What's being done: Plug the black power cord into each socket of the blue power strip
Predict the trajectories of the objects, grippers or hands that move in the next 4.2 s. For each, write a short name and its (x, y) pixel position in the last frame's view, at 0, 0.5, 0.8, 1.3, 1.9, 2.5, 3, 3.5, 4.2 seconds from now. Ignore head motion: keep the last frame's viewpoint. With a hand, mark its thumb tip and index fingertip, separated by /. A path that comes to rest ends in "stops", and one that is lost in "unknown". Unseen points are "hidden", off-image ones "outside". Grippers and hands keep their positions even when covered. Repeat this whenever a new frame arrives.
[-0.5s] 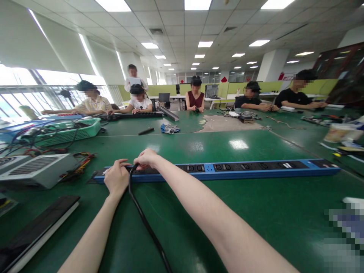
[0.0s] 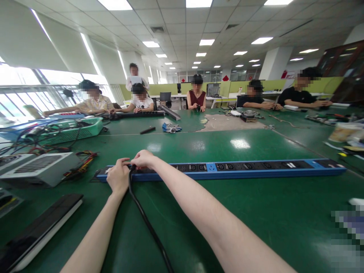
black power cord: (143, 215) (141, 221) (142, 219) (143, 219) (140, 219) (155, 215) (179, 193) (214, 194) (208, 201)
right hand: (129, 167)/(132, 167) (132, 172)/(133, 170) (129, 170)/(133, 163) (127, 171)/(133, 166) (130, 170)/(136, 166) (133, 160)/(143, 161) (159, 111)/(163, 116) (157, 133)/(154, 131) (141, 164)/(143, 165)

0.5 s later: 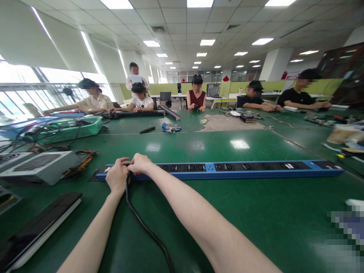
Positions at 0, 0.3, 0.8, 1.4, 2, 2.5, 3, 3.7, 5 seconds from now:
black power cord: (140, 220) (141, 218) (142, 218) (139, 218) (154, 214) (178, 193) (213, 194) (206, 201) (200, 201)
right hand: (131, 171)/(133, 169) (128, 169)/(133, 162) (126, 170)/(132, 165) (130, 169)/(136, 165) (133, 159)/(143, 161) (159, 110)/(163, 116) (157, 132)/(154, 131) (140, 163)/(142, 165) (139, 167)/(140, 169)

